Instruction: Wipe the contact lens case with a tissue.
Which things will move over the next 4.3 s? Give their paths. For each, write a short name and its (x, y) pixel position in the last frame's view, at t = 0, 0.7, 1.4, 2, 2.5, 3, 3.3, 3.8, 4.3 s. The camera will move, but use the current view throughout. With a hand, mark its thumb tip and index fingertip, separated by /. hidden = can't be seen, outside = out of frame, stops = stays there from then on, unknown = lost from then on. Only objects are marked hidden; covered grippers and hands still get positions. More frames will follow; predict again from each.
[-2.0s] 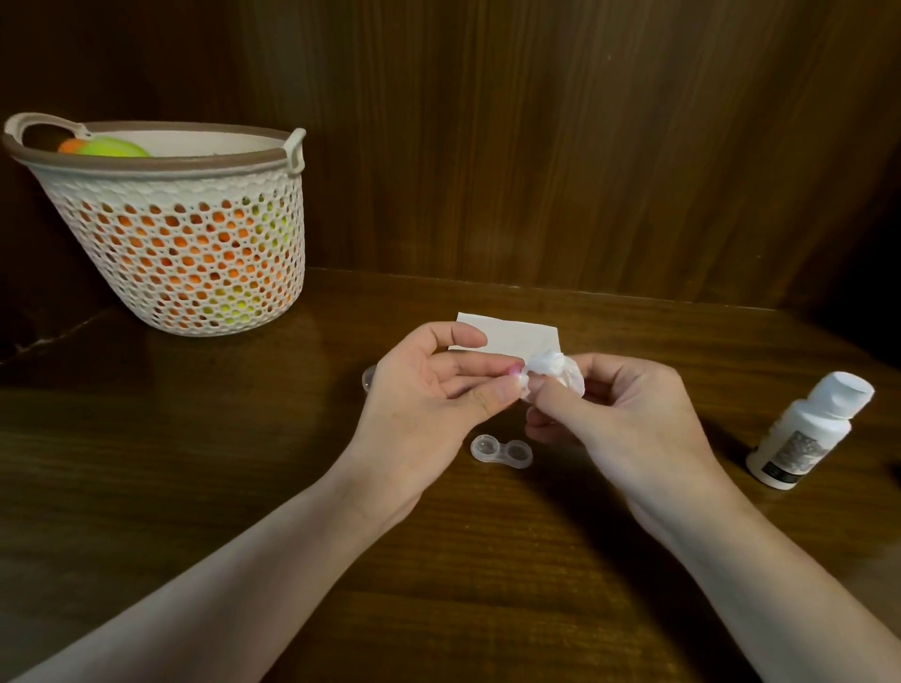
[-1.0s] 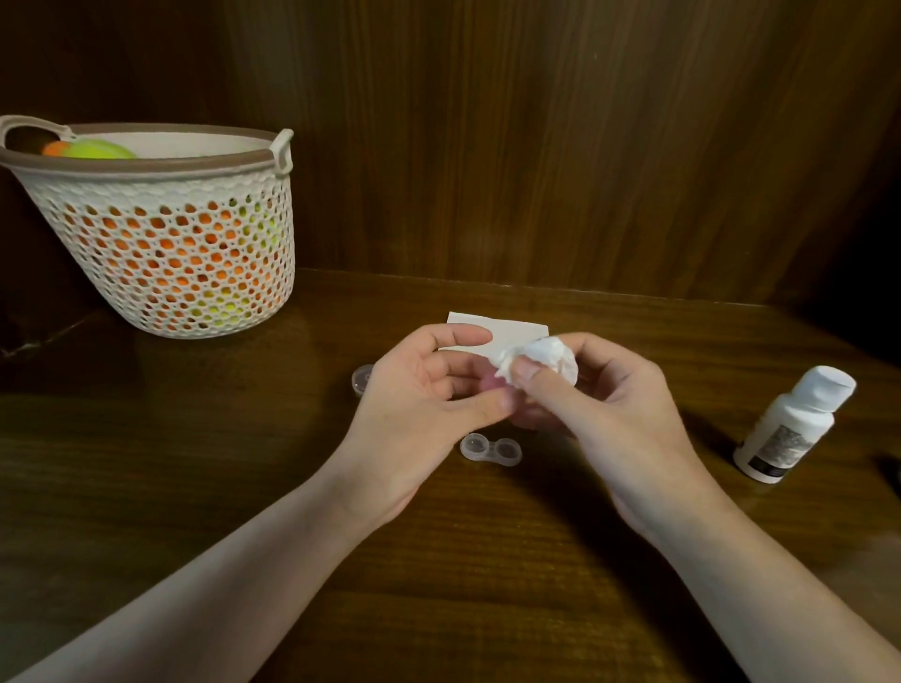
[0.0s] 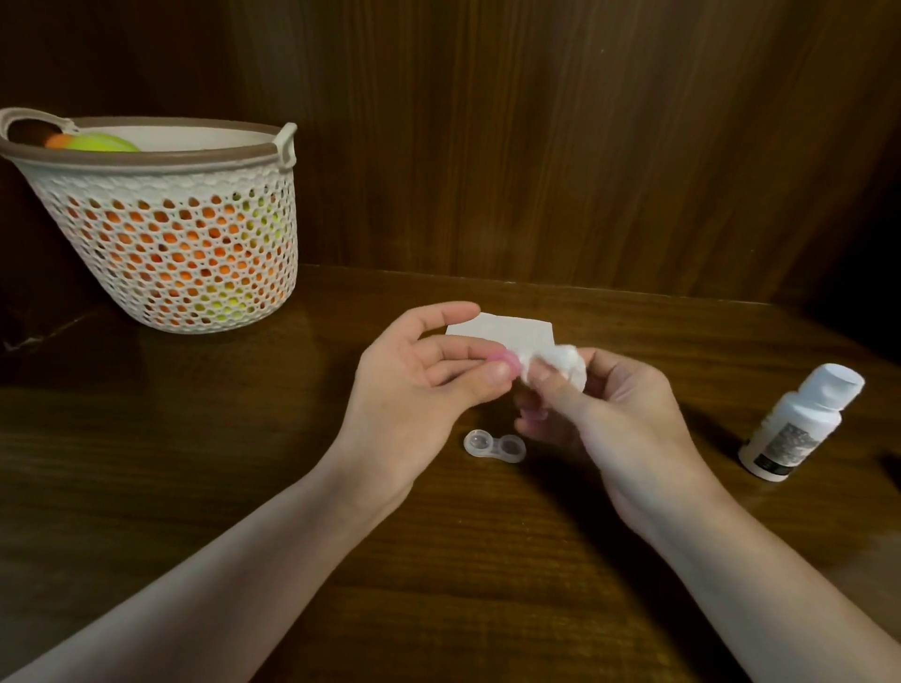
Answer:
crumpled white tissue: (558, 366) (547, 362) (544, 364) (543, 363) (541, 361) (620, 332) (612, 378) (634, 393) (634, 393)
pink lens case cap: (505, 366) (499, 368) (502, 364) (501, 367) (497, 353) (514, 391) (508, 386) (474, 380) (492, 410)
clear two-well contact lens case: (494, 446) (494, 446) (494, 446) (494, 446) (494, 446) (494, 446) (494, 446) (495, 445) (525, 494)
left hand: (508, 376)/(473, 306) (499, 388)/(493, 334) (496, 383)/(471, 332) (500, 380)/(474, 330) (494, 364)/(499, 324) (506, 387)/(510, 363) (502, 390)/(510, 361) (472, 374)/(477, 351) (491, 402)/(499, 378)
right hand: (529, 365)/(528, 353) (521, 367)/(522, 358) (518, 372)/(526, 362) (518, 363)/(520, 355) (513, 368)/(525, 355) (596, 325)/(616, 325) (589, 365)/(622, 365) (476, 461)/(489, 429) (514, 414)/(526, 399)

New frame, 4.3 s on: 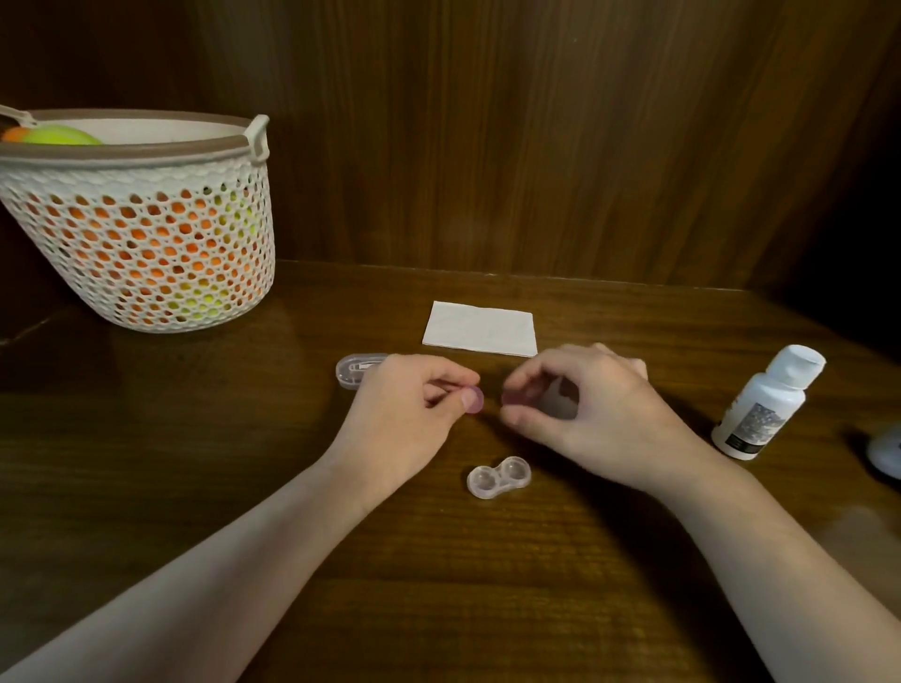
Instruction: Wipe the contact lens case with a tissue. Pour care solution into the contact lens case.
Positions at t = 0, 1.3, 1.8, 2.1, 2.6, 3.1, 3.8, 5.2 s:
white care solution bottle: (764, 404) (764, 404) (738, 396) (642, 524) (596, 602) (648, 543) (656, 438) (572, 402)
left hand: (472, 393)/(480, 368) (471, 401)/(469, 447) (619, 533)/(611, 543) (635, 490)/(570, 460) (594, 570)/(579, 479) (589, 405)/(595, 628) (591, 396)/(569, 434) (503, 480)/(477, 449)
right hand: (494, 403)/(506, 389) (617, 375)/(658, 325) (715, 398)/(789, 376) (572, 546)/(591, 506) (495, 586)/(531, 603) (545, 547)/(566, 488) (669, 355)/(645, 358) (591, 325)/(575, 358)

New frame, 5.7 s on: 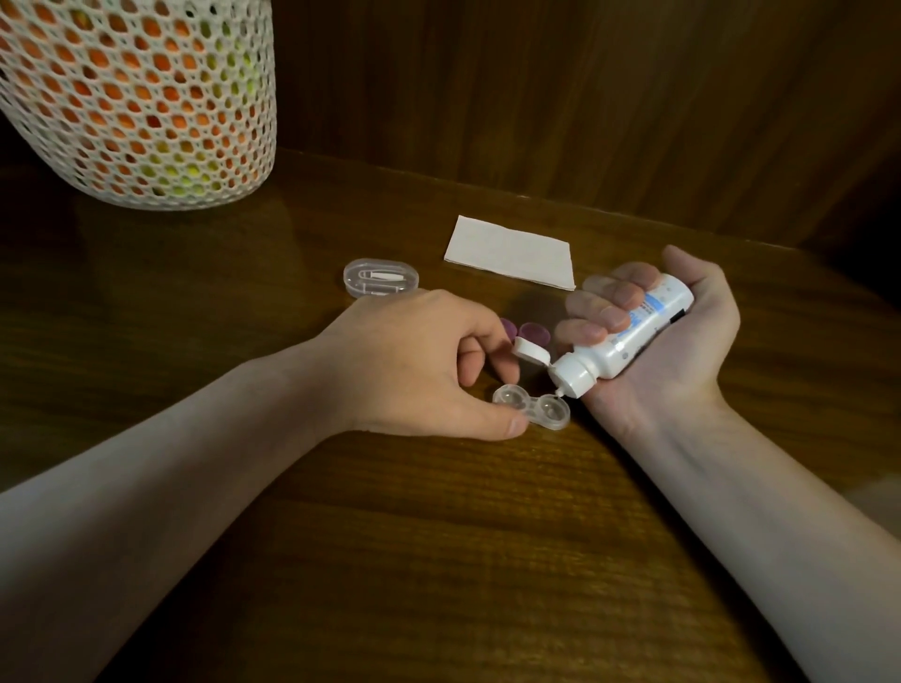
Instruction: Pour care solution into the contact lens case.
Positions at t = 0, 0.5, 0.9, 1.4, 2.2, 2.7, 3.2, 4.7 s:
white care solution bottle: (626, 335) (626, 336) (627, 337) (625, 337) (627, 337) (628, 336) (637, 271) (585, 306)
left hand: (530, 418)/(511, 383) (532, 420)/(512, 385) (527, 421)/(511, 385) (526, 420)/(509, 384) (520, 422)/(509, 385) (510, 420)/(511, 385) (489, 400)/(503, 369) (457, 295)/(459, 350)
right hand: (657, 249)/(643, 287) (654, 251)/(642, 290) (652, 254)/(642, 290) (651, 252)/(640, 290) (652, 256)/(642, 292) (657, 255)/(644, 289) (673, 179)/(660, 223) (609, 221)/(598, 256)

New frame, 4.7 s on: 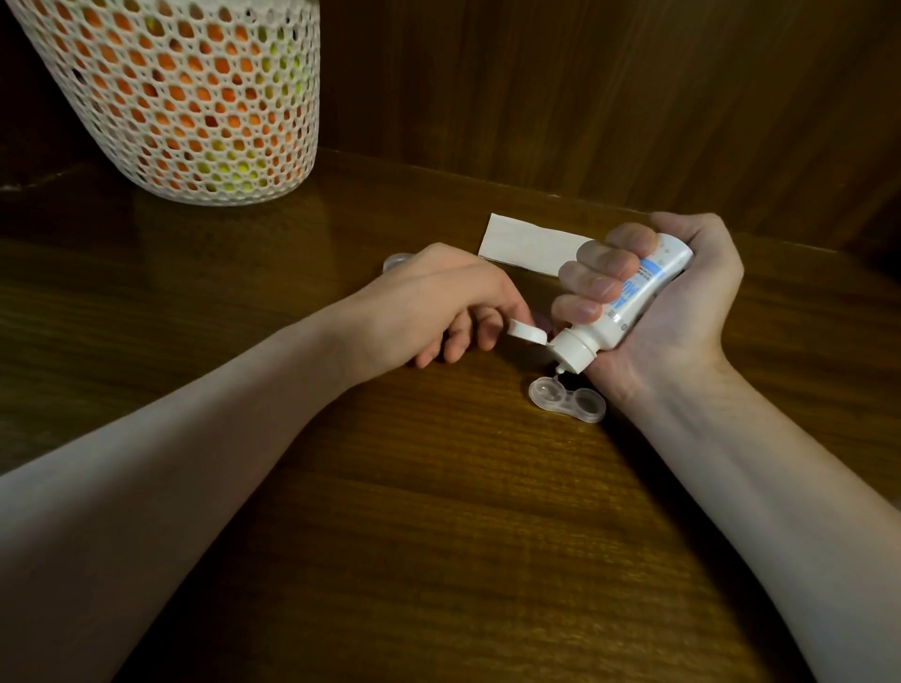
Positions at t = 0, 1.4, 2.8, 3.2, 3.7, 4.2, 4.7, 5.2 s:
white care solution bottle: (625, 301) (626, 299) (685, 319) (666, 326) stops
left hand: (496, 288)/(496, 342) (526, 317)/(515, 342) (539, 407)/(542, 370) (547, 406)/(548, 367) (542, 403)/(544, 370) stops
right hand: (652, 217)/(641, 251) (641, 218)/(642, 252) (716, 240)/(705, 276) (683, 245)/(682, 281) stops

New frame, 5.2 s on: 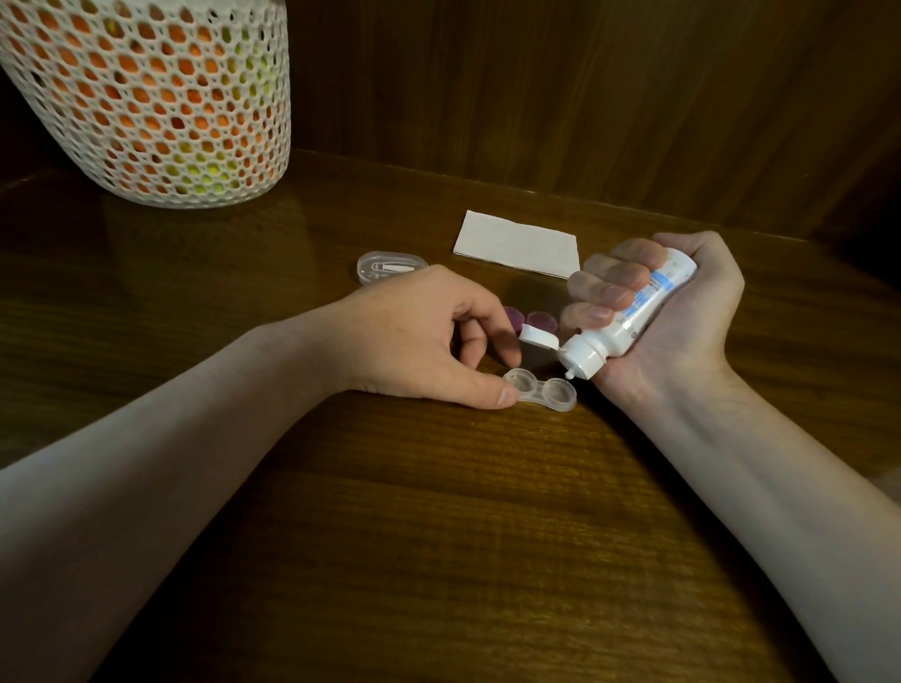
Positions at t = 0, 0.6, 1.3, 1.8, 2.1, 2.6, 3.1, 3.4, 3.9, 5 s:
white care solution bottle: (632, 313) (632, 312) (651, 291) (608, 289) (595, 293) (594, 293) (595, 291) (595, 291) (596, 290) (686, 251)
left hand: (509, 389)/(513, 362) (510, 390)/(513, 362) (490, 380)/(513, 357) (464, 358)/(500, 348) (464, 356)/(497, 347) (463, 358)/(497, 351) (463, 358)/(496, 350) (463, 360)/(495, 354) (463, 358)/(494, 354) (468, 365)/(513, 352)
right hand: (649, 239)/(647, 268) (648, 237)/(645, 268) (678, 209)/(667, 242) (628, 205)/(616, 238) (612, 214)/(605, 248) (610, 214)/(603, 244) (610, 211)/(604, 244) (609, 213)/(607, 242) (611, 213)/(609, 244) (716, 175)/(711, 203)

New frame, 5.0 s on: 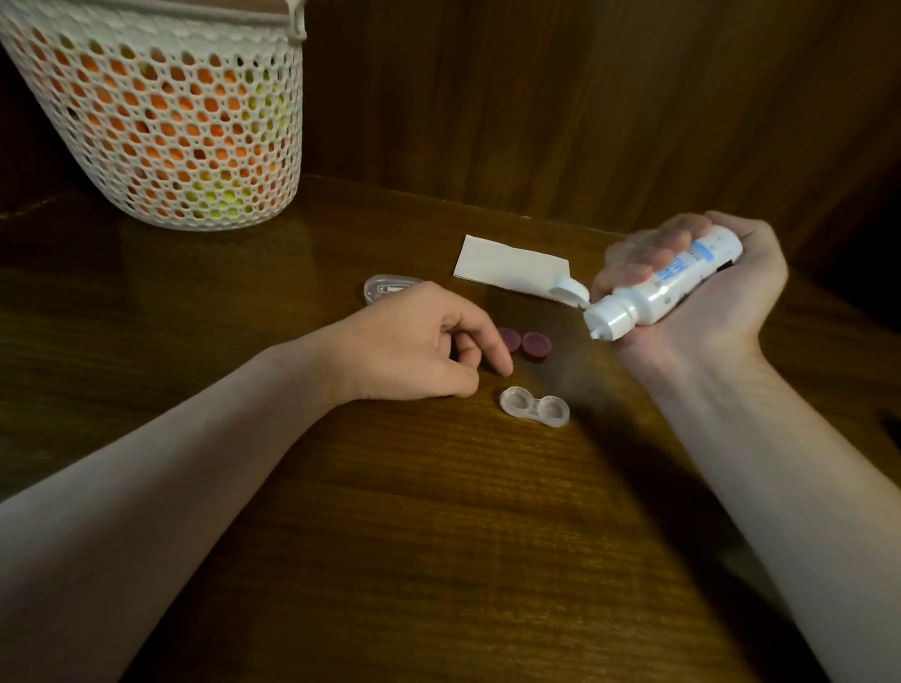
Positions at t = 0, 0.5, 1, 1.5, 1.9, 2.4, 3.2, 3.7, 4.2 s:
white care solution bottle: (667, 282) (630, 333) (626, 331) (625, 331) (625, 329) (625, 329) (640, 295) (600, 305) (592, 309)
left hand: (468, 383)/(510, 372) (477, 379)/(508, 371) (471, 379)/(507, 370) (472, 379)/(507, 370) (469, 378)/(506, 372) (469, 379)/(506, 372) (472, 376)/(508, 368) (472, 378)/(487, 384) (470, 381)/(480, 381)
right hand: (693, 214)/(687, 241) (646, 264)/(646, 295) (637, 260)/(640, 292) (644, 262)/(637, 291) (637, 259)/(639, 289) (635, 262)/(638, 291) (662, 220)/(655, 252) (614, 237)/(610, 266) (602, 241)/(602, 270)

